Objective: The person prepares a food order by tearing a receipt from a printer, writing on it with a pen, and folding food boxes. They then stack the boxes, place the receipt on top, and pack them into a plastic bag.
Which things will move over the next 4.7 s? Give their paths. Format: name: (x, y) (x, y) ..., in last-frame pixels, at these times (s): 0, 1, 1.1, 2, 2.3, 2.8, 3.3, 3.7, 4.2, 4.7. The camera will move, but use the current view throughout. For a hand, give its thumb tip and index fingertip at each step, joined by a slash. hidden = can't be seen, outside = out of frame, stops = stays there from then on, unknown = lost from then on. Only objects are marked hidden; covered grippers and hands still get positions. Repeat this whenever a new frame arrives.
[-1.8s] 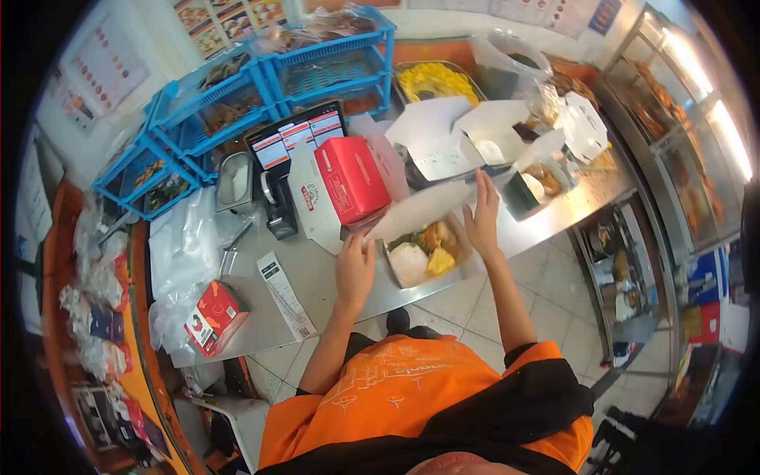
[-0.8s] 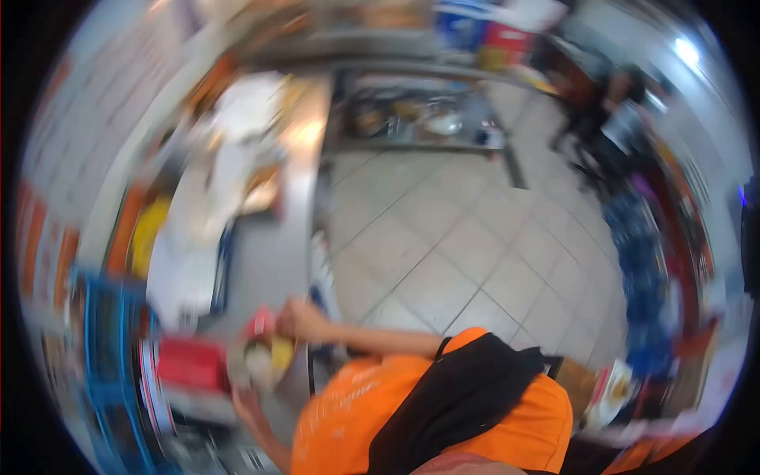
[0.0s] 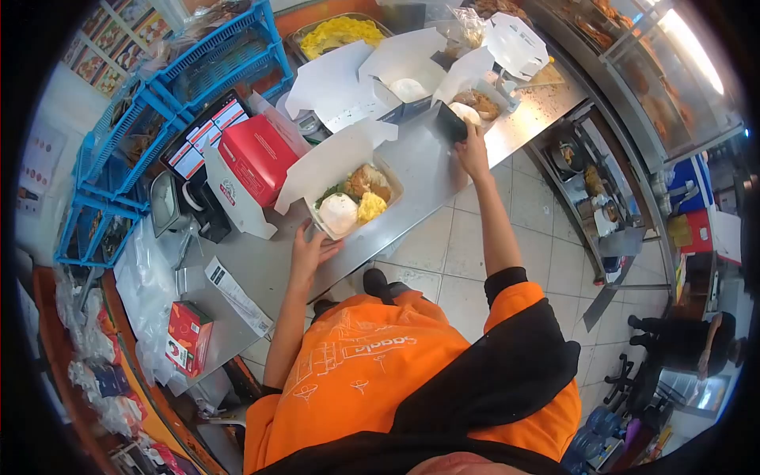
red meal box with rice, chicken and egg: (353, 198) (356, 175) stops
red meal box with rice and chicken: (473, 110) (465, 165) (466, 170) (456, 203) (411, 241) (304, 259) (306, 258) (314, 254) (308, 256) (155, 341)
left hand: (323, 229)/(311, 222) (431, 144)/(426, 133) (437, 151)/(432, 137) (434, 199)/(431, 171) (368, 253)/(361, 226) (247, 276)/(241, 266) (268, 285)/(254, 264) (288, 270)/(275, 268) (304, 286)/(301, 262) (179, 363)/(163, 352)
right hand: (463, 139)/(472, 118) (503, 171)/(501, 172) (502, 190)/(502, 184) (494, 217)/(492, 217) (455, 239)/(453, 245) (344, 205)/(341, 190) (354, 250)/(344, 225) (337, 256)/(342, 223) (340, 273)/(317, 255) (184, 333)/(160, 325)

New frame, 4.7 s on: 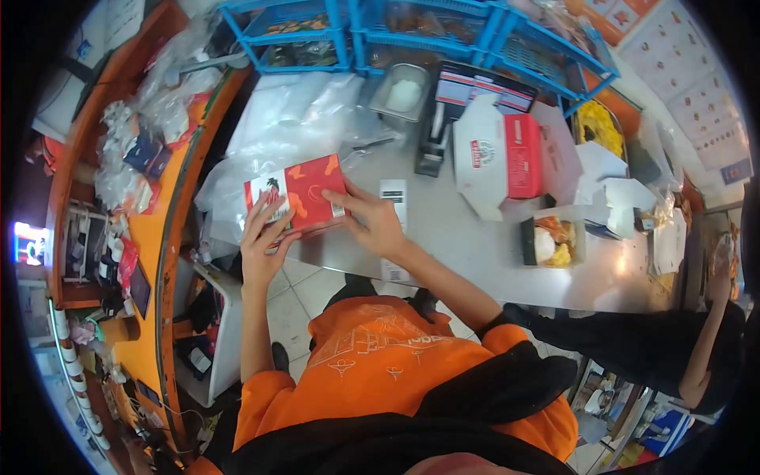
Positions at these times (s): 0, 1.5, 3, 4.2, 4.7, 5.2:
red meal box with rice, chicken and egg: (552, 241) (552, 241) (503, 253) (513, 256) (513, 250) (330, 192)
left hand: (293, 235)/(292, 213) (281, 232)/(282, 205) (470, 245)/(473, 233) (502, 284)/(520, 259) (508, 273)/(513, 243) (264, 218)/(262, 201)
right hand: (341, 222)/(327, 192) (417, 152)/(429, 145) (540, 266)/(563, 253) (538, 280)/(542, 267) (529, 281)/(547, 264) (379, 205)/(387, 180)

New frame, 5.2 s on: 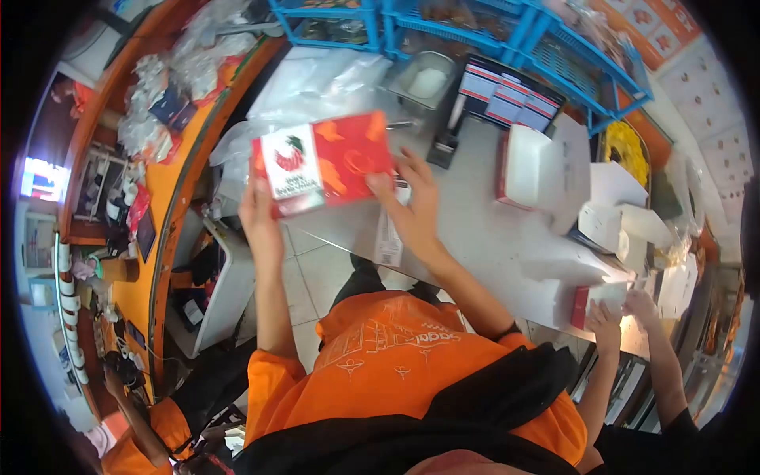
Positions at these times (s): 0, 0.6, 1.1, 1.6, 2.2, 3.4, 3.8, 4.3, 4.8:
red meal box with rice, chicken and egg: (323, 163) (286, 157) (286, 159) (286, 159) (287, 163) (295, 170) (260, 160) (265, 155) (266, 157)
paper receipt: (391, 232) (391, 232) (391, 232) (375, 172) (284, 161) (299, 172) (301, 175) (295, 167) (265, 158)
left hand: (261, 179)/(264, 163) (244, 168)/(253, 160) (211, 183)/(219, 172) (260, 173)/(236, 160) (241, 177)/(246, 183) (250, 182)/(258, 186) (231, 147)/(244, 137) (244, 167)/(268, 131) (244, 169)/(268, 140)
right hand: (372, 183)/(385, 160) (441, 135)/(455, 133) (450, 164)/(453, 165) (393, 135)/(389, 130) (353, 161)/(360, 155) (223, 221)/(220, 214) (245, 203)/(248, 205) (271, 209)/(270, 218) (283, 225)/(281, 228)

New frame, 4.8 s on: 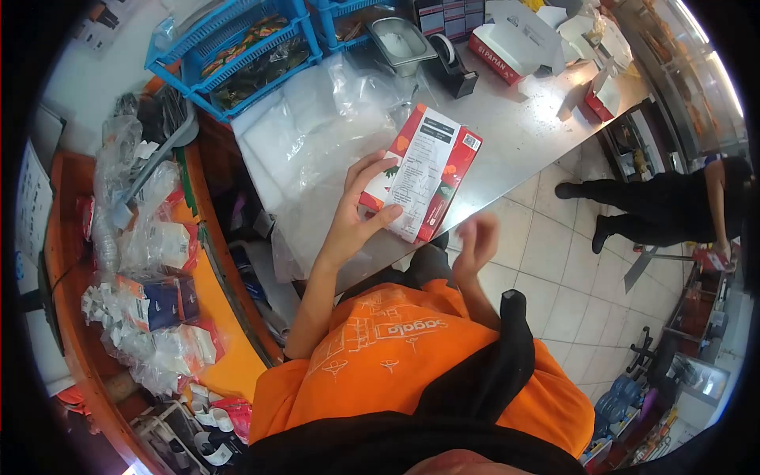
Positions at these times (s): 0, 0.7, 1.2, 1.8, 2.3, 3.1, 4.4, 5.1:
red meal box with rice, chicken and egg: (422, 172) (410, 162) (402, 155) (399, 151) (436, 170) (487, 104) stops
red meal box with rice and chicken: (438, 192) (438, 192) (438, 192) (417, 215) (421, 200) (466, 139) stops
closed red meal box: hidden hidden hidden (408, 231) (417, 213) (452, 159) stops
paper receipt: (420, 175) (410, 164) (402, 156) (401, 152) (437, 171) (492, 101) stops
large clear plastic bag: (323, 196) (323, 196) (323, 196) (323, 196) (323, 196) (332, 195) (346, 223) (656, 230)
right hand: (459, 227)/(461, 231) (425, 227)/(431, 214) (397, 244)/(404, 238) (449, 181)/(448, 169) (433, 209)/(442, 185) (616, 412)/(599, 415) (388, 235)/(384, 217) (658, 219)/(660, 231)

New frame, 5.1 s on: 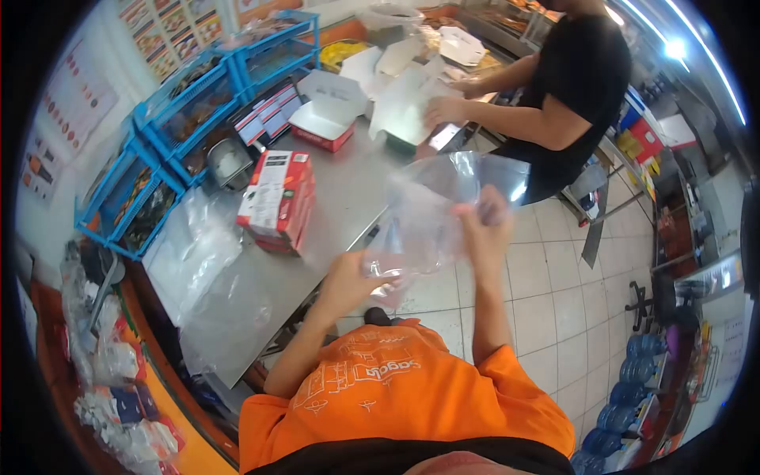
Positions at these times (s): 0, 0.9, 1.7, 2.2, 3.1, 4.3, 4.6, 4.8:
paper receipt: (268, 189) (268, 189) (268, 189) (268, 189) (268, 189) (268, 189) (268, 189) (292, 195)
large clear plastic bag: (433, 220) (439, 253) (389, 266) (417, 216) (396, 246) (217, 314) (207, 300) (207, 300)
left hand: (394, 285)/(386, 256) (412, 268)/(408, 264) (402, 270)/(395, 269) (328, 230)/(319, 218) (306, 271)/(291, 211) (194, 353)/(184, 336) (212, 304)/(224, 294) (295, 246)/(322, 258)
right hand: (458, 201)/(469, 213) (478, 238)/(504, 207) (400, 271)/(401, 262) (488, 206)/(488, 207) (467, 206)/(448, 188) (248, 307)/(221, 300) (230, 165)/(235, 143) (285, 157)/(289, 164)

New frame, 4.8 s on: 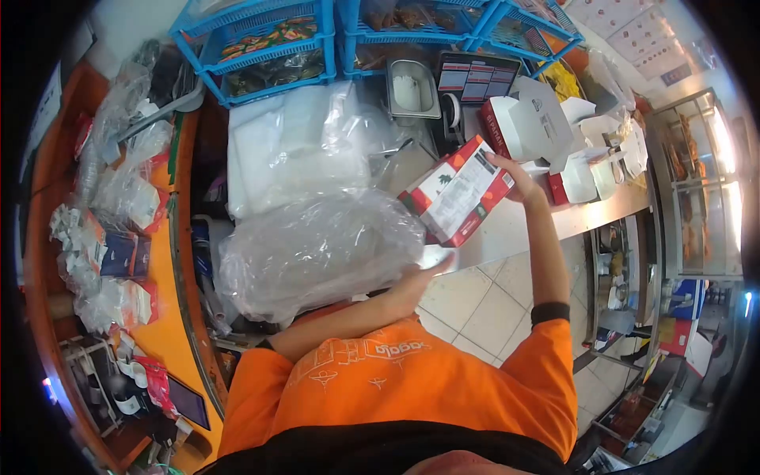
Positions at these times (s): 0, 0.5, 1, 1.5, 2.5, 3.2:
red meal box with rice, chicken and egg: (460, 190) (492, 208) (295, 259) stops
paper receipt: (463, 192) (496, 211) (295, 260) (288, 260) stops
small clear plastic bag: (354, 128) (354, 128) (354, 128) (348, 130) (347, 108) (299, 114)
left hand: (450, 262)/(453, 278) (462, 210)/(440, 196) (246, 265)/(267, 259) (222, 261)/(225, 272) (307, 96)/(308, 89) (251, 156)/(252, 123)
right hand: (489, 157)/(478, 157) (541, 184)/(517, 178) (335, 231)/(334, 231) (317, 97)/(320, 94) (348, 83)/(349, 75) (277, 131)/(282, 86)

